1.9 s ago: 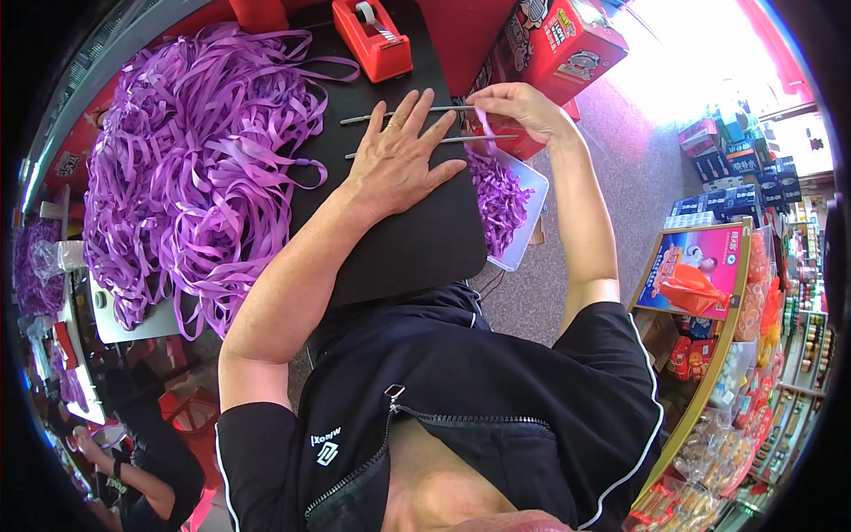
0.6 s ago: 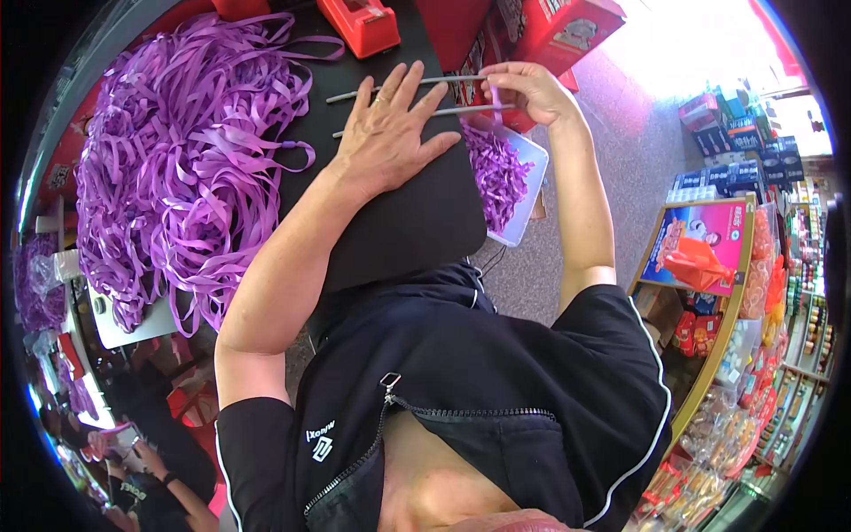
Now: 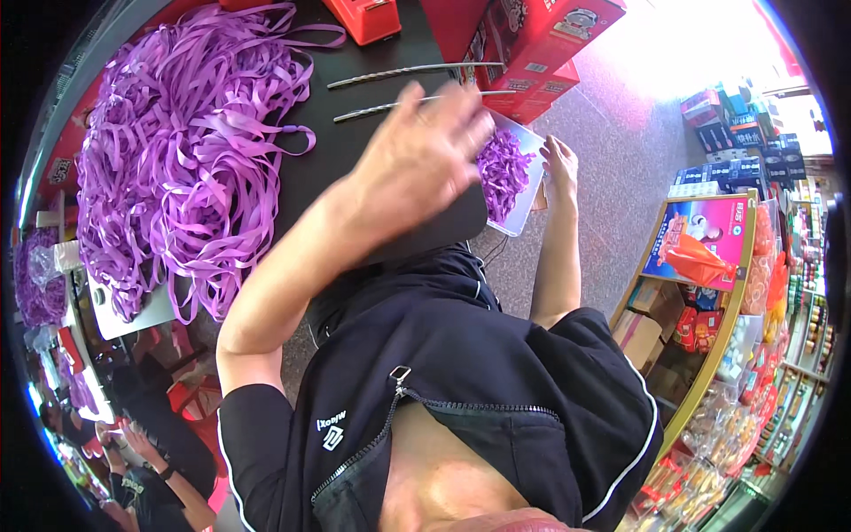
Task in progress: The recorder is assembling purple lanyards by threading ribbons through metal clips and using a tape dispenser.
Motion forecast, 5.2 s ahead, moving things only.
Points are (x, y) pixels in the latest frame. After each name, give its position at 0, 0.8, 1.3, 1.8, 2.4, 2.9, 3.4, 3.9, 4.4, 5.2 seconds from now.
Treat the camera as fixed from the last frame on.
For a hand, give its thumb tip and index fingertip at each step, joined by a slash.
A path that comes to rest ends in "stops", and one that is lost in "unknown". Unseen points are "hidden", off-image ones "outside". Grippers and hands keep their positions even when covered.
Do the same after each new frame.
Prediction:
purple ribbon loop: hidden (274, 157) (200, 45) (496, 81) (607, 174) (575, 125) (502, 73) (481, 76) (483, 74) (472, 81)
left hand: (471, 171)/(489, 117) (380, 326)/(391, 293) (367, 310)/(366, 286) (400, 301)/(409, 288) (594, 162)/(587, 159) (587, 95)/(570, 100) (491, 30)/(474, 32) (474, 49)/(472, 41) (466, 53)/(490, 42) (472, 61)/(470, 55)
right hand: (550, 138)/(547, 140) (288, 146)/(286, 137) outside (560, 28)/(549, 27) (621, 151)/(603, 154) (590, 165)/(575, 157) (530, 102)/(517, 102) (486, 90)/(474, 87) (484, 81)/(472, 76) (473, 88)/(478, 81)

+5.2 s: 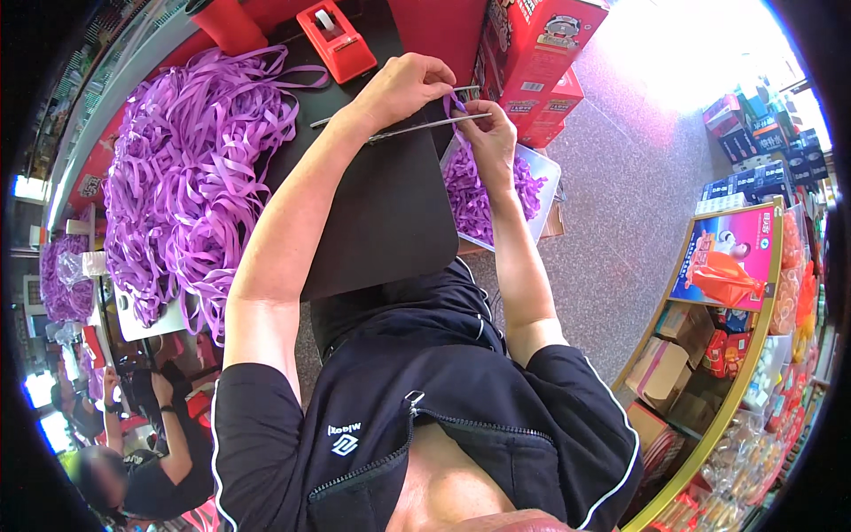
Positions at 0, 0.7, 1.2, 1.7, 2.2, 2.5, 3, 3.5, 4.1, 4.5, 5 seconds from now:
purple ribbon loop: (453, 106) (448, 106) (451, 110) (450, 110) (449, 111) (458, 131) (470, 134) (441, 140) (438, 146) (448, 153) (468, 188)
left hand: (446, 86)/(447, 80) (444, 90)/(444, 86) (446, 88)/(442, 88) (447, 87)/(442, 87) (442, 89)/(442, 87) (451, 91)/(448, 85) (452, 87)/(448, 82) (431, 90)/(433, 89) (445, 90)/(441, 94) (443, 85)/(440, 89) (444, 87)/(443, 87)
right hand: (456, 114)/(462, 106) (450, 108)/(449, 102) (465, 105)/(458, 95) (449, 117)/(445, 113) (448, 117)/(444, 117) (462, 143)/(465, 140) (478, 193)/(478, 190) (459, 191)/(463, 185) (445, 207)/(442, 195) (457, 222)/(455, 215) (488, 309)/(480, 297)

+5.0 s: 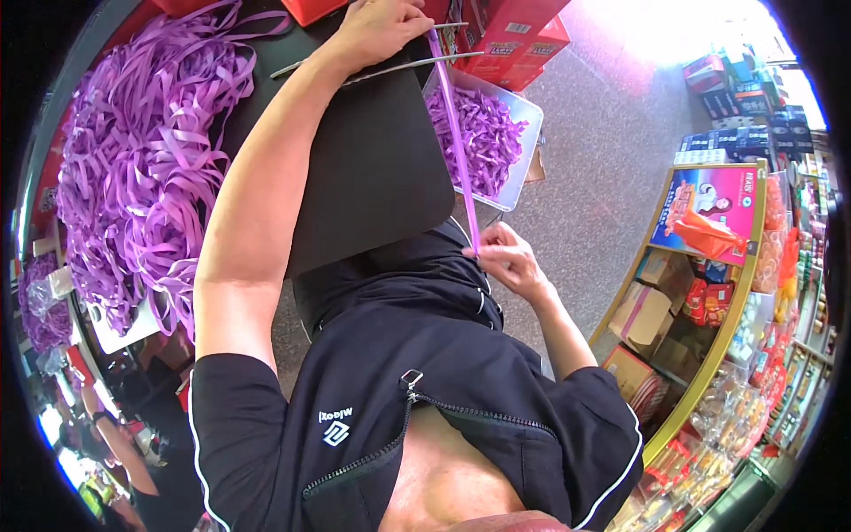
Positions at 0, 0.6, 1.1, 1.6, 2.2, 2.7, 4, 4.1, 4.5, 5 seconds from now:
purple ribbon loop: (455, 133) (483, 72) (437, 3) (444, 40) (446, 84) (455, 90) (447, 51) (447, 51) (440, 50) (439, 46)
left hand: (425, 24)/(422, 25) (434, 23)/(421, 28) (420, 41)/(429, 36) (420, 43)/(426, 34) (416, 35)/(425, 23) (415, 33)/(429, 20) (424, 32)/(427, 16) (422, 33)/(426, 20) (418, 33)/(425, 22) (419, 14)/outside
right hand: (480, 263)/(472, 251) (594, 169)/(577, 146) outside outside/(398, 6) (476, 156)/(455, 160) (506, 148)/(478, 153) (440, 16)/(420, 27) (439, 46)/(427, 50) (476, 71)/(450, 81) (470, 62)/(445, 76)

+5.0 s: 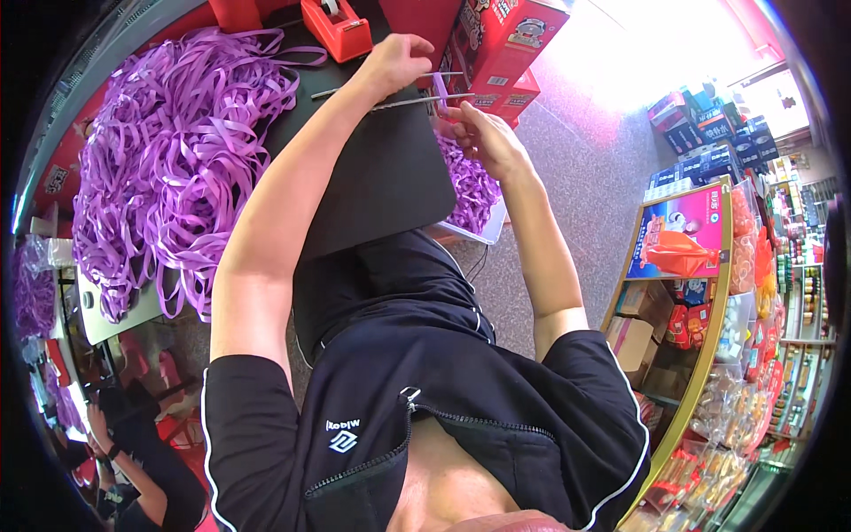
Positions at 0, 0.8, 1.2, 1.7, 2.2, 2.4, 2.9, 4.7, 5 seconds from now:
strip of clear tape: hidden hidden hidden (347, 14) (366, 22) (363, 24) (367, 24) hidden hidden
left hand: (427, 64)/(428, 53) (412, 40)/(439, 67) (396, 49)/(427, 67) (395, 48)/(441, 57) (396, 47)/(438, 58) (395, 46)/(444, 46) (398, 50)/(450, 46) (434, 75)/(452, 76) (436, 81)/(453, 81)
right hand: (464, 103)/(443, 116) (466, 93)/(440, 105) (476, 60)/(464, 54) (351, 9)/(358, 22) (372, 10)/(378, 21) (372, 14)/(376, 27) (371, 25)/(378, 37) (473, 70)/(444, 76) (472, 78)/(447, 77)

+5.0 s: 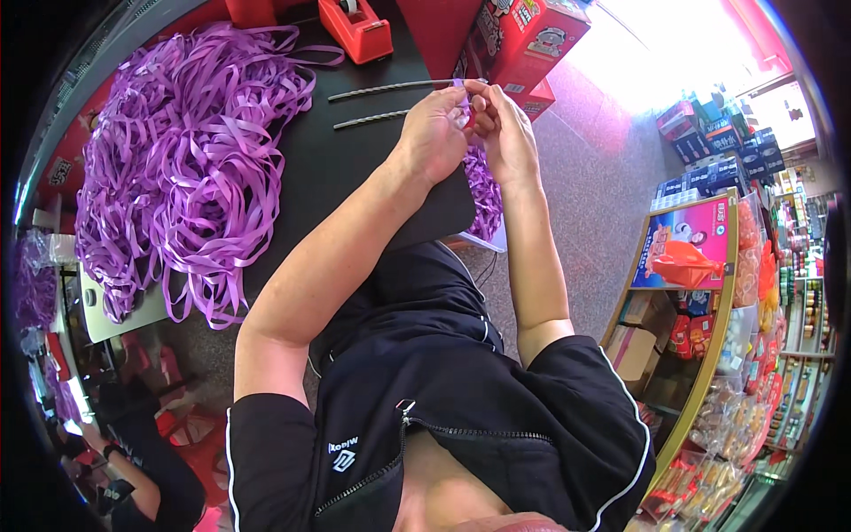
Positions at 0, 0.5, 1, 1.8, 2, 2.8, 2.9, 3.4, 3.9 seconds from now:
left hand: (459, 88)/(475, 89) (467, 89)/(473, 90) (474, 90)/(466, 93) (432, 70)/(460, 78) (427, 71)/(459, 76) stops
right hand: (496, 88)/(470, 85) (489, 107)/(490, 93) (476, 77)/(472, 89) (473, 86)/(470, 90) (465, 87)/(462, 94) (460, 95)/(469, 96) (459, 97)/(474, 98) (494, 84)/(492, 86) (460, 110)/(438, 110)

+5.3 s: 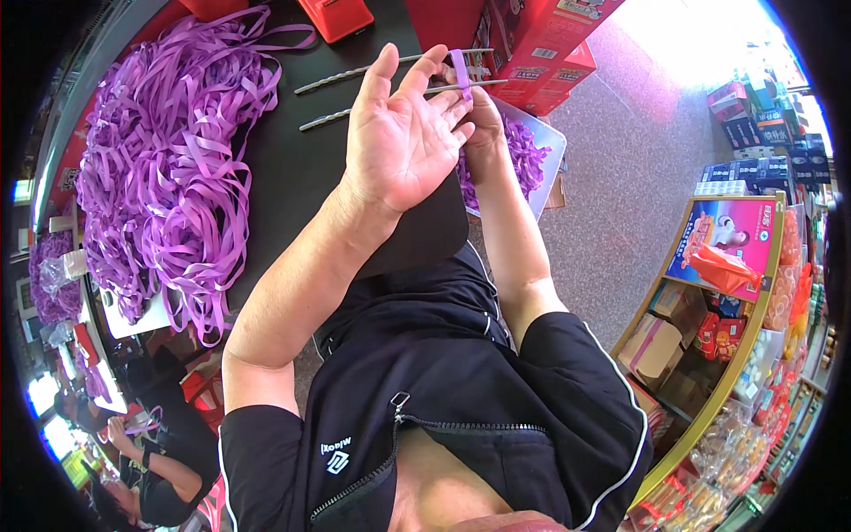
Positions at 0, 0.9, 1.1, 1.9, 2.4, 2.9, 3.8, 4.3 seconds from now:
left hand: (382, 50)/(457, 52) (383, 50)/(454, 49) (384, 49)/(457, 49) (380, 51)/(461, 70) (375, 51)/(449, 63) (375, 50)/(453, 62) unknown
right hand: (461, 77)/(432, 65) (479, 57)/(472, 71) (502, 46)/(493, 68) (458, 79)/(446, 80) (454, 78)/(438, 77) (465, 51)/(451, 43) (453, 66)/(451, 62) (496, 65)/(492, 61)

